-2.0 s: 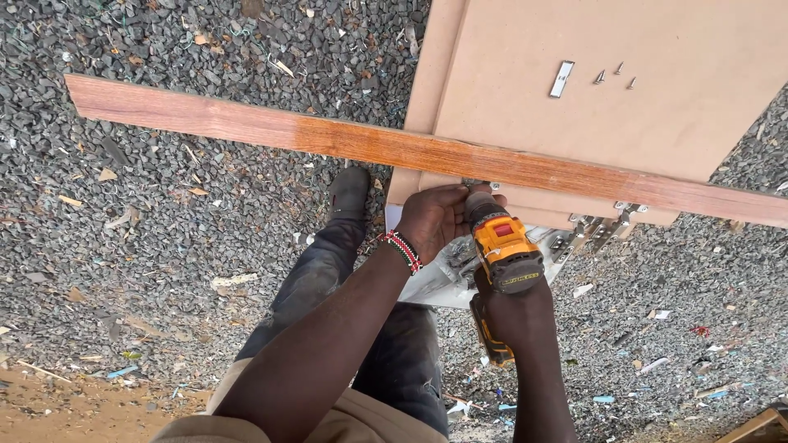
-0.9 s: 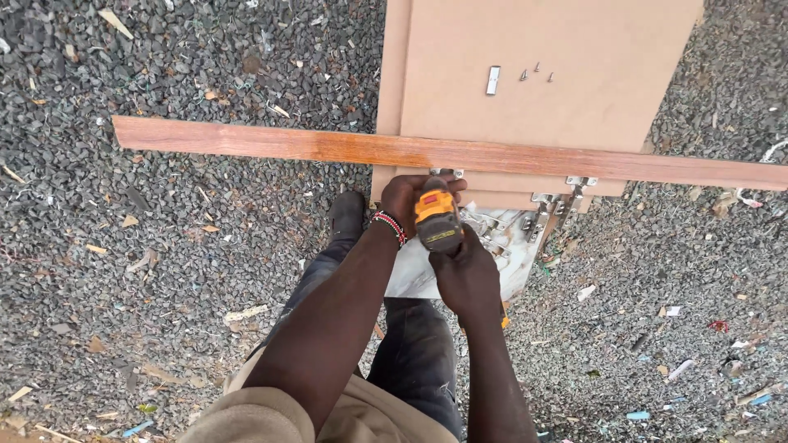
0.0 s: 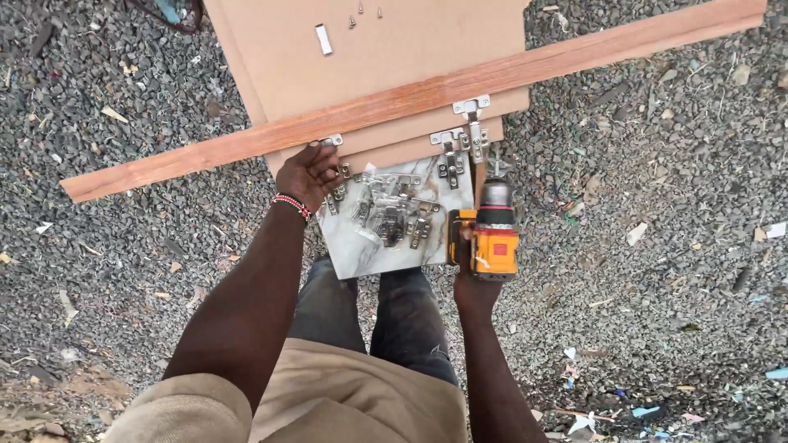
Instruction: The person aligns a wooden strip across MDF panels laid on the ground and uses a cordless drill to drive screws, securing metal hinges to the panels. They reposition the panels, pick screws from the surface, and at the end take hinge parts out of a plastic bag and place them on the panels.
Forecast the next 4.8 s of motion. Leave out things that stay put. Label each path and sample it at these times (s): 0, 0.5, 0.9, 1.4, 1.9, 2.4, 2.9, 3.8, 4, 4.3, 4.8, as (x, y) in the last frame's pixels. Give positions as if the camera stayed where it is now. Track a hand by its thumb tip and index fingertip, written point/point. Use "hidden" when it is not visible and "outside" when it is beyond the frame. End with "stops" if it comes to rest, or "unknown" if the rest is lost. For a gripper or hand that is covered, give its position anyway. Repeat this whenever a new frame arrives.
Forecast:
orange cordless drill: (490, 240) (464, 278) (457, 266) stops
small metal hinge cover plate: (324, 39) (324, 39) (324, 39) (324, 39) (311, 38) (328, 176) (337, 201) (348, 232) stops
small screw: (351, 22) (351, 22) (351, 22) (351, 22) hidden hidden hidden (393, 106) (384, 113) (392, 131) (402, 153)
small screw: (379, 14) (379, 14) (379, 14) (379, 14) hidden hidden hidden (400, 112) (388, 119) (395, 135) (404, 155)
left hand: (318, 144)/(332, 148) (318, 146)/(330, 162) (322, 152)/(325, 177) (299, 70)/(291, 53) (314, 44)/(302, 14) (326, 182)/(325, 161) (351, 239)/(351, 222) (331, 120)/(336, 119) (323, 38)/(337, 42) (370, 42)/(369, 15) (376, 28)/(380, 28)
right hand: (455, 236)/(483, 228) (449, 255)/(468, 243) (423, 244)/(466, 232) (339, 187)/(343, 197) (336, 5)/outside (357, 8)/outside (367, 20)/(360, 5) (397, 104)/(406, 99) (393, 109)/(400, 113) (397, 120)/(398, 128) (418, 130)/(409, 131)

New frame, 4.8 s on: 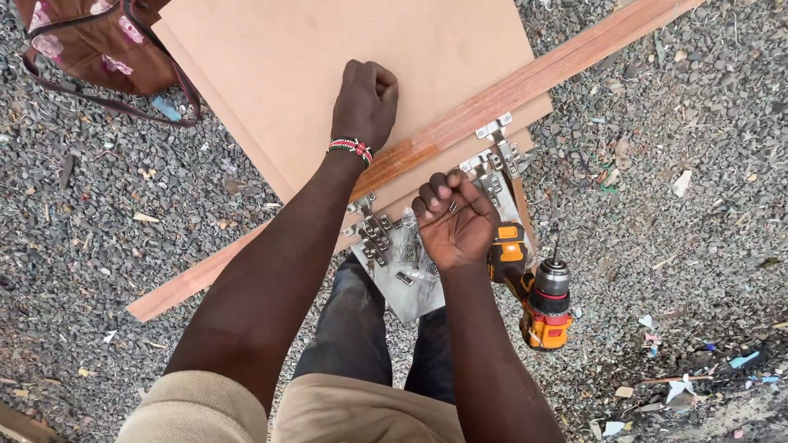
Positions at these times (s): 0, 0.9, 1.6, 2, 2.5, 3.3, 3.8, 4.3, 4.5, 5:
long wooden strip: (419, 146) (415, 146) (571, 173) (728, 123) (786, 86) (700, 44) stops
MDF panel with two round holes: hidden hidden (536, 259) (536, 259) (536, 259) (542, 205) (579, 208) (735, 190) outside outside
left hand: (387, 90)/(390, 89) (396, 180)/(385, 148) (573, 177)/(561, 187) (742, 140)/(702, 164) (738, 348)/(718, 331) (661, 271)/(641, 254) (565, 273)/(562, 263) (487, 251)/(495, 246) (472, 228)/(482, 226) (359, 87)/(411, 76)
right hand: (462, 182)/(453, 186) (454, 243)/(441, 255) (359, 366)/(353, 338) (665, 150)/(623, 161) (707, 164)/(675, 156) (525, 291)/(534, 279) (583, 253)/(589, 256) (743, 263)/(742, 270) outside (683, 148)/(640, 168)

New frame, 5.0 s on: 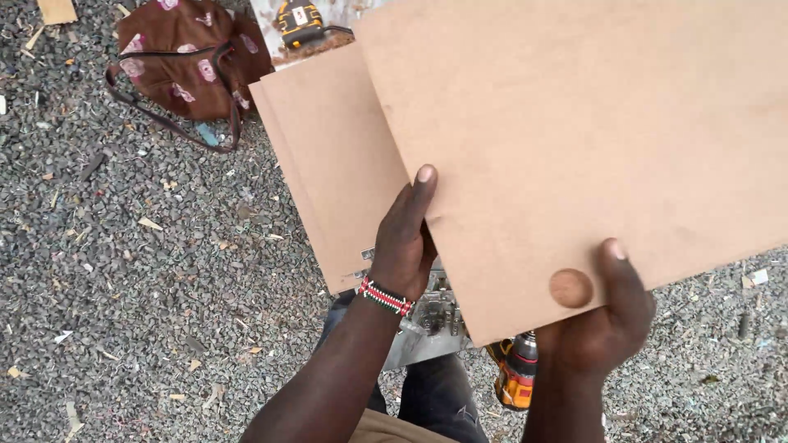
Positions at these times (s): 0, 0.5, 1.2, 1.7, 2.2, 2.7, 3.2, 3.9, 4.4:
MDF panel with two round holes: (579, 123) (404, 123) (390, 114) (402, 149) stops
metal cabinet hinge: hidden hidden hidden hidden hidden hidden (469, 266) (497, 196) (495, 198)
left hand: (428, 173)/(453, 169) (317, 158)/(318, 164) (311, 157)/(299, 193) (379, 254)/(375, 228) (384, 273)/(378, 239) (385, 278)/(378, 240) (409, 265)/(386, 238) (391, 238)/(380, 237) (394, 237)/(383, 238)
right hand: (614, 251)/(590, 258) (393, 228)/(391, 257) (374, 247)/(382, 263) (504, 207)/(496, 183) (494, 235)/(494, 201) (449, 277)/(458, 279) (475, 267)/(476, 270) (504, 198)/(509, 198) (499, 195)/(522, 187)

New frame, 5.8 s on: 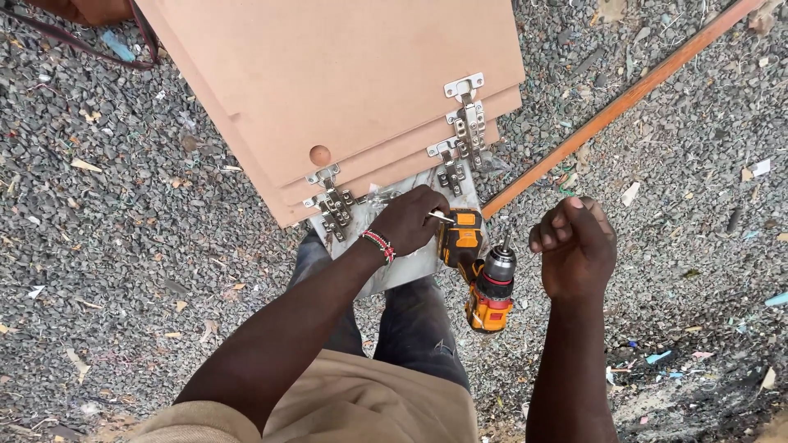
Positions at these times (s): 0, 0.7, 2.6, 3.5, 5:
long wooden strip: (640, 89) (640, 89) (615, 115) (564, 88) (369, 104)
metal cabinet hinge: (440, 217) (313, 152) (297, 159) hidden (312, 155)
left hand: (435, 220)/(444, 207) (313, 151)/(305, 146) (296, 154)/(270, 174) (546, 121)/(478, 74) (303, 186)/(291, 126)
right hand: (572, 201)/(561, 223) (558, 208)/(549, 231) (504, 190)/(503, 199) (200, 272)/(218, 292) (403, 86)/(388, 75)

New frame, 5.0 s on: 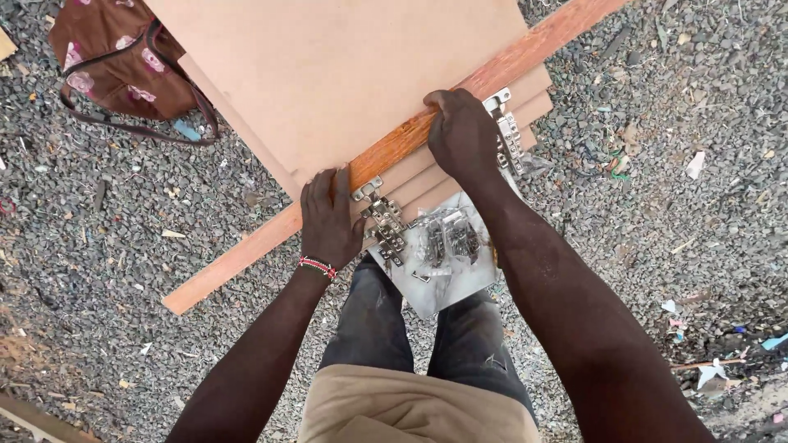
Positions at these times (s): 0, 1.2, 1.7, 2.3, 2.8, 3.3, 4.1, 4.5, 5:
long wooden strip: (412, 133) (427, 127) (427, 127) (431, 128) (430, 128) (422, 130) (426, 130) (431, 123) (425, 129)
left hand: (363, 218)/(347, 167) (397, 186)/(370, 146) (396, 186)/(368, 147) (389, 181)/(371, 148) (390, 182)/(372, 145) (406, 185)/(369, 146) (408, 184)/(371, 144) (414, 188)/(361, 140) (440, 167)/(475, 153)
right hand: (443, 111)/(426, 104) (500, 133)/(512, 126) (498, 131)/(514, 127) (503, 131)/(517, 129) (518, 73)/(513, 72) (467, 149)/(467, 71) (464, 147)/(474, 69) (492, 116)/(489, 103) (481, 221)/(454, 164)

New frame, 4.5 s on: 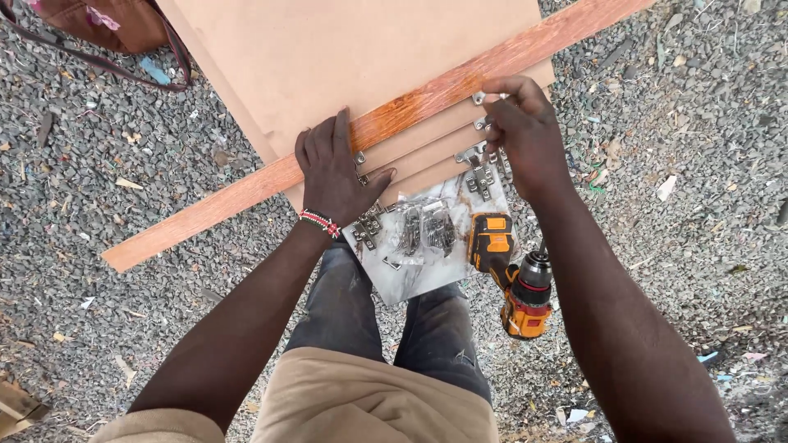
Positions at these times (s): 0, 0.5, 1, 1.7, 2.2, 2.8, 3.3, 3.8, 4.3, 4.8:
orange cordless drill: (515, 281) (515, 281) (516, 286) (562, 309) (566, 310) (526, 325) (518, 318) (521, 314) stops
left hand: (394, 171)/(344, 110) (425, 152)/(463, 142) (458, 180)/(488, 162) (485, 185)/(509, 191) (503, 208)/(528, 222) (451, 229)/(481, 247) (479, 218)/(495, 234) (481, 202)/(498, 210) (479, 198)/(496, 202) (475, 201)/(495, 202)
right hand: (487, 105)/(486, 90) (461, 217)/(440, 150) (517, 320)/(542, 277) (519, 306)/(519, 320) (524, 319)/(520, 343) (521, 335)/(526, 286) (509, 329)/(522, 288) (507, 323)/(522, 287) stops

